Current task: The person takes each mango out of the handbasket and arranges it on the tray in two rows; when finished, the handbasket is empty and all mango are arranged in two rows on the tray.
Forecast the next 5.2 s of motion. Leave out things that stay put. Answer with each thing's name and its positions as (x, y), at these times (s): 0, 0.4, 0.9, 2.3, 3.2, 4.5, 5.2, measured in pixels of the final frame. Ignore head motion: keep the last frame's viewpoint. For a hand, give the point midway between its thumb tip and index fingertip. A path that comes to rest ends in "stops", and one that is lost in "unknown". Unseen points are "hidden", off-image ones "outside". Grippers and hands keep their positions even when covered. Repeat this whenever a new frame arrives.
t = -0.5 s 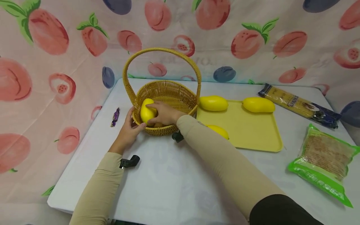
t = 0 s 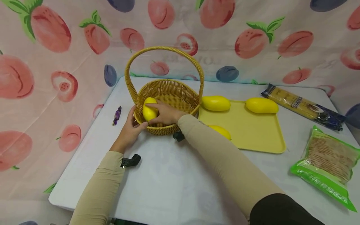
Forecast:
yellow mango: (150, 109) (151, 108) (151, 107) (158, 105) (169, 107) (221, 110) (247, 118)
right hand: (148, 113) (150, 111) (153, 109) (161, 105) (174, 106) (229, 110) (254, 118)

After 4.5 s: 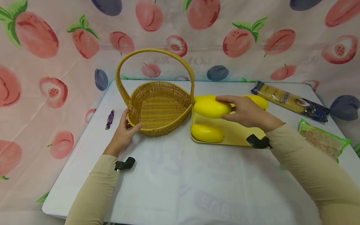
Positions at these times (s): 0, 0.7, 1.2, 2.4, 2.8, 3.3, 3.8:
yellow mango: (212, 108) (238, 115) (245, 123) (256, 133) (255, 132) (255, 133) (258, 135)
right hand: (219, 108) (244, 115) (251, 124) (263, 131) (258, 131) (257, 131) (262, 133)

